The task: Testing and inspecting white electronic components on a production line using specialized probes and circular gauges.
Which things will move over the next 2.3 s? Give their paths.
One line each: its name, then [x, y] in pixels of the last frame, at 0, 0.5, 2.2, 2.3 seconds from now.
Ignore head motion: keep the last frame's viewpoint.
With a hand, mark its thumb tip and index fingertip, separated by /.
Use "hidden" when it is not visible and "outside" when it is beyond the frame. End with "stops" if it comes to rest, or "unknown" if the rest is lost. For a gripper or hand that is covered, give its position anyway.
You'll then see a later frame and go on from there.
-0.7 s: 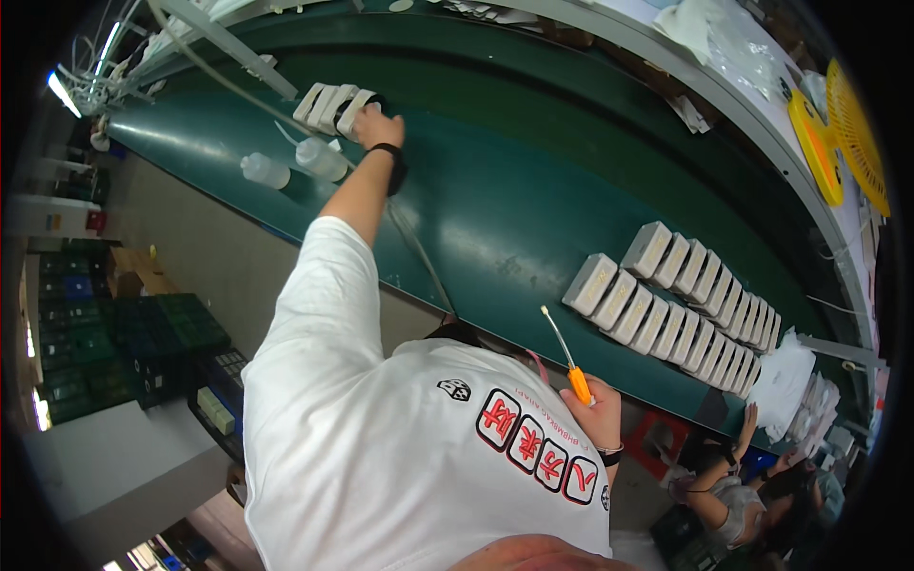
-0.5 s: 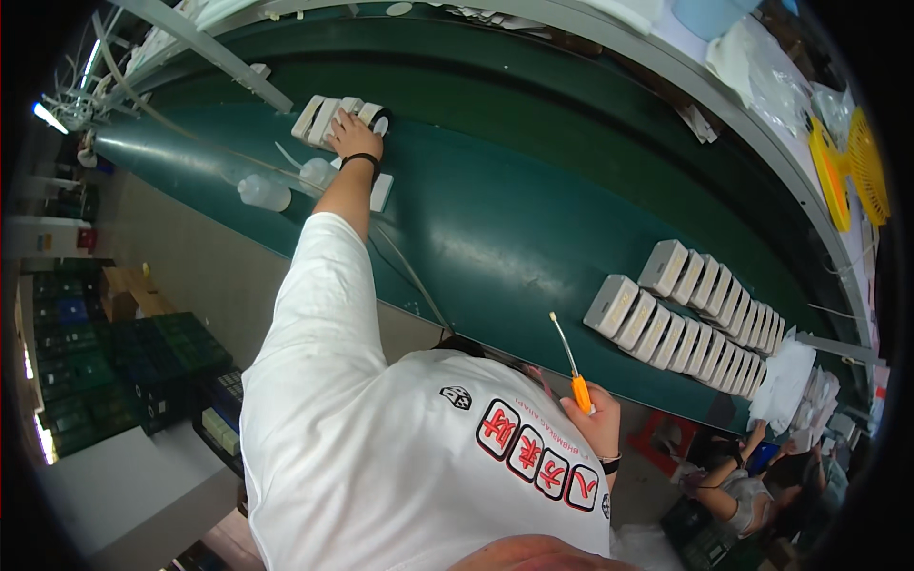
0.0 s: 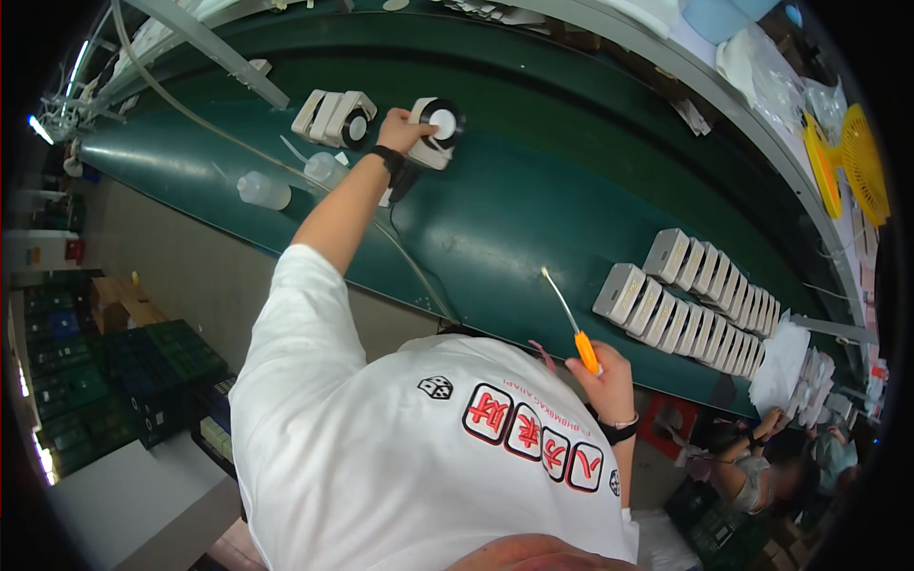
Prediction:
white turntable-style device with black disc: [434, 131] [420, 331] [372, 297] [368, 299]
orange-handled probe tool: [581, 340] [550, 377] [633, 388] [633, 388]
left hand: [418, 127]/[404, 113] [409, 328]/[404, 306] [352, 287]/[375, 271] [345, 290]/[368, 272]
right hand: [572, 365]/[582, 352] [562, 410]/[588, 392] [587, 362]/[586, 359] [584, 354]/[582, 351]

